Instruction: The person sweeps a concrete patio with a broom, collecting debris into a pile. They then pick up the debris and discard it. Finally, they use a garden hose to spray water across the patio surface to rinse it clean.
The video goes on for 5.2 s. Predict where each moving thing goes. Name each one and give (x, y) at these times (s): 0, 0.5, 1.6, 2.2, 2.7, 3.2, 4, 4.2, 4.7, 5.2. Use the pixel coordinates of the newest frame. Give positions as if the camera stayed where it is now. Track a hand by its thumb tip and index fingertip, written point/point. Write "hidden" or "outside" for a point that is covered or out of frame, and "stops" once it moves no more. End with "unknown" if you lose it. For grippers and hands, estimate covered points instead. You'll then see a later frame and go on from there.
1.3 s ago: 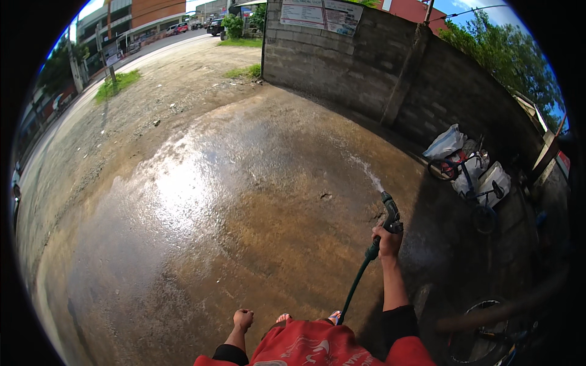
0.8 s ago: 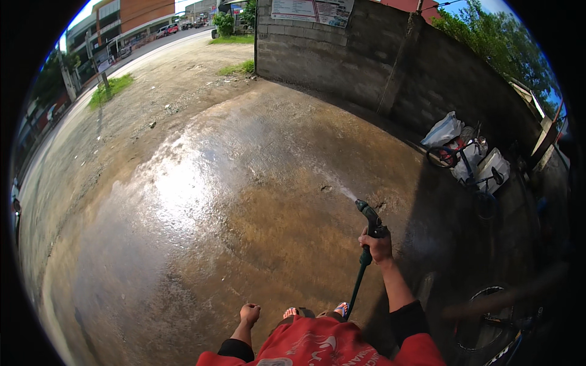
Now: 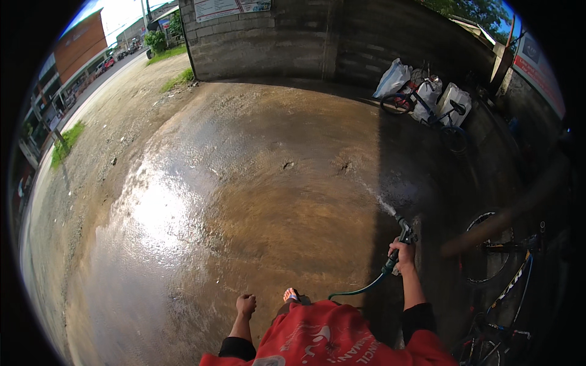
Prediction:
green garden hose with spray nozzle: (406, 233) (451, 285) outside outside outside outside hidden hidden hidden hidden
left hand: (254, 296)/(254, 296) (263, 326)/(263, 325) outside outside outside outside unknown
right hand: (393, 244)/(396, 242) (440, 289)/(440, 292) outside outside outside outside unknown

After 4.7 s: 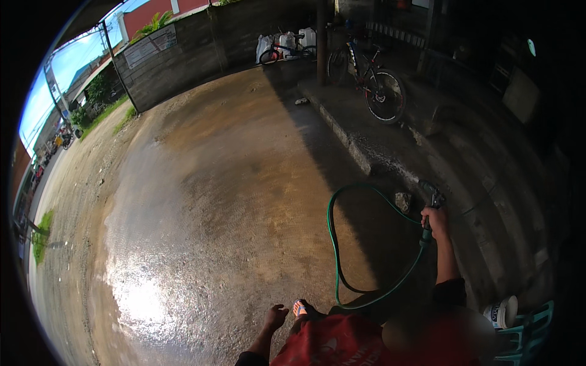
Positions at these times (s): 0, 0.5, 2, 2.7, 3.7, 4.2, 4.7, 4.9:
green garden hose with spray nozzle: (435, 199) (472, 231) (408, 360) outside outside outside outside outside
left hand: (289, 310)/(282, 306) (308, 347)/(303, 344) outside outside outside outside outside outside
right hand: (424, 210)/(426, 213) (465, 244)/(470, 247) (411, 365)/(413, 361) outside outside outside outside outside

